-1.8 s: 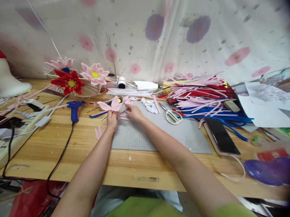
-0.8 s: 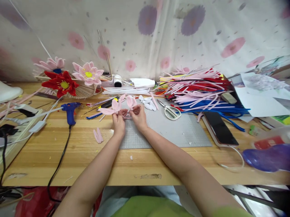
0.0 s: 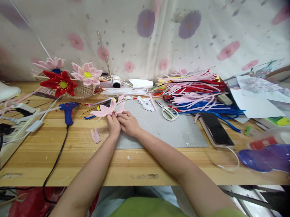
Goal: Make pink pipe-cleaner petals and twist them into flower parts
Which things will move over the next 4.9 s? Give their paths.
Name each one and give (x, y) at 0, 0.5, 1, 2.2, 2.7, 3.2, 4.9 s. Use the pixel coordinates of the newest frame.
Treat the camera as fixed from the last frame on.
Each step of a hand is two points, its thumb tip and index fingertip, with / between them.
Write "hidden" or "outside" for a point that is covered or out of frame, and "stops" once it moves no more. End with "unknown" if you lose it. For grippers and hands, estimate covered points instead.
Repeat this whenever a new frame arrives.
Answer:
pink pipe-cleaner petal cluster: (110, 110) (114, 108) (123, 112) (127, 114) (127, 114) (126, 115) (124, 102)
right hand: (119, 122)/(115, 121) (126, 116)/(125, 113) (136, 106)/(130, 105) (133, 113)/(128, 105) (134, 117)/(128, 105) (135, 119)/(126, 106) (143, 105)/(141, 102)

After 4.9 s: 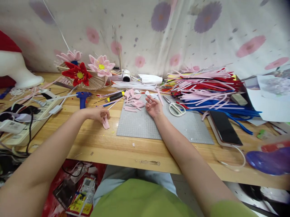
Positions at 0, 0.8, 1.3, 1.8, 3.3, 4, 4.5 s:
folded pink pipe-cleaner pieces: (106, 122) (137, 105) (138, 102) (138, 102) hidden hidden hidden
pink pipe-cleaner strand bundle: hidden hidden hidden hidden (128, 107) (140, 115) (138, 118)
left hand: (112, 106)/(111, 106) (135, 108)/(134, 104) (134, 111)/(136, 103) (127, 108)/(129, 103) (132, 110)/(133, 109) (135, 105)/(136, 110) (141, 112)/(143, 115)
right hand: (151, 98)/(149, 96) (159, 105)/(159, 104) (175, 97)/(175, 97) (187, 94)/(185, 91) (132, 116)/(125, 112) (141, 100)/(140, 105) (140, 106)/(142, 111)

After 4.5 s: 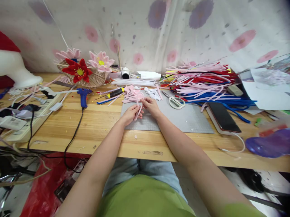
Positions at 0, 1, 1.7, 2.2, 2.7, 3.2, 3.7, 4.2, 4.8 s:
pink pipe-cleaner strand bundle: (138, 111) (141, 105) (142, 102) (141, 103) (141, 103) (142, 104) (141, 104) (135, 108) (127, 98)
right hand: (140, 99)/(143, 104) (144, 98)/(142, 102) (148, 95)/(147, 96) (145, 98)/(143, 97) (146, 97)/(144, 98) (146, 97)/(145, 98) (146, 98)/(146, 100) (142, 104)/(140, 107) (134, 106)/(135, 107)

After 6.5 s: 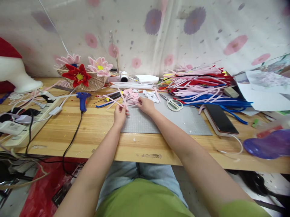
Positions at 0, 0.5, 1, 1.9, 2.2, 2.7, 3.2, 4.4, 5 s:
pink pipe-cleaner strand bundle: (121, 104) (124, 105) (123, 104) (128, 106) (130, 106) (132, 107) (131, 106) (127, 103) (128, 105)
short pink pipe cleaner: (137, 102) (139, 113) (141, 111) (135, 110) (134, 110) hidden hidden hidden hidden
left hand: (126, 104)/(124, 106) (127, 106)/(126, 106) (128, 105)/(126, 106) (136, 109)/(132, 109) (135, 110)/(131, 109) (136, 110)/(133, 109) (136, 110)/(132, 110) (127, 98)/(128, 101) (129, 101)/(126, 103)
right hand: (138, 103)/(138, 102) (140, 109)/(138, 107) (144, 111)/(139, 110) (134, 110)/(135, 108) (137, 112)/(135, 106) (137, 105)/(137, 104) (138, 104)/(137, 102) (132, 108)/(131, 108) (134, 105)/(136, 110)

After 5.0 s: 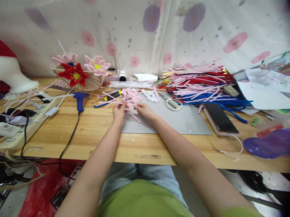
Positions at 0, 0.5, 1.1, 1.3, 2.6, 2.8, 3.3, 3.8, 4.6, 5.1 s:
pink pipe-cleaner strand bundle: (126, 105) (128, 106) (126, 105) (125, 104) (116, 101) (120, 102) (130, 104) (126, 104) (131, 105) (138, 105)
short pink pipe cleaner: (136, 119) (136, 119) (136, 119) (136, 119) (136, 119) (134, 117) (134, 109) (132, 110) hidden hidden
left hand: (127, 101)/(125, 102) (133, 105)/(130, 106) (126, 100)/(125, 104) (123, 99)/(122, 103) (122, 102)/(122, 105) (125, 103)/(125, 106) (134, 107)/(133, 108) (127, 105)/(127, 107) (131, 106)/(130, 109) (136, 113)/(136, 114)
right hand: (132, 105)/(134, 110) (133, 107)/(134, 110) (135, 102)/(139, 106) (135, 101)/(137, 105) (132, 109)/(132, 108) (134, 118)/(133, 116) (134, 110)/(135, 106) (133, 114)/(132, 111) (136, 105)/(136, 104) (148, 98)/(152, 98)

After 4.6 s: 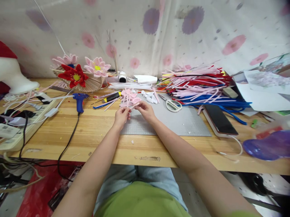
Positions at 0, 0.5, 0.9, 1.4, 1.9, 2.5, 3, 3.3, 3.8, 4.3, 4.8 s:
pink pipe-cleaner strand bundle: (130, 106) (138, 106) (137, 107) (137, 108) (135, 110) (135, 111) (134, 112) (134, 113) (132, 107) (134, 106) (135, 103)
left hand: (131, 107)/(130, 110) (136, 114)/(135, 115) (135, 113)/(136, 112) (137, 112)/(135, 108) (137, 110)/(136, 107) (135, 111)/(136, 110) (136, 110)/(136, 111) (138, 111)/(137, 111) (133, 107)/(132, 105) (134, 105)/(132, 106) (137, 103)/(133, 104)
right hand: (135, 106)/(136, 105) (148, 99)/(152, 99) (138, 106)/(142, 105) (137, 107)/(140, 107) (137, 105)/(137, 103) (134, 108)/(133, 102) (137, 109)/(137, 103) (138, 109)/(135, 103) (135, 108)/(132, 105) (137, 105)/(134, 104) (138, 105)/(135, 104)

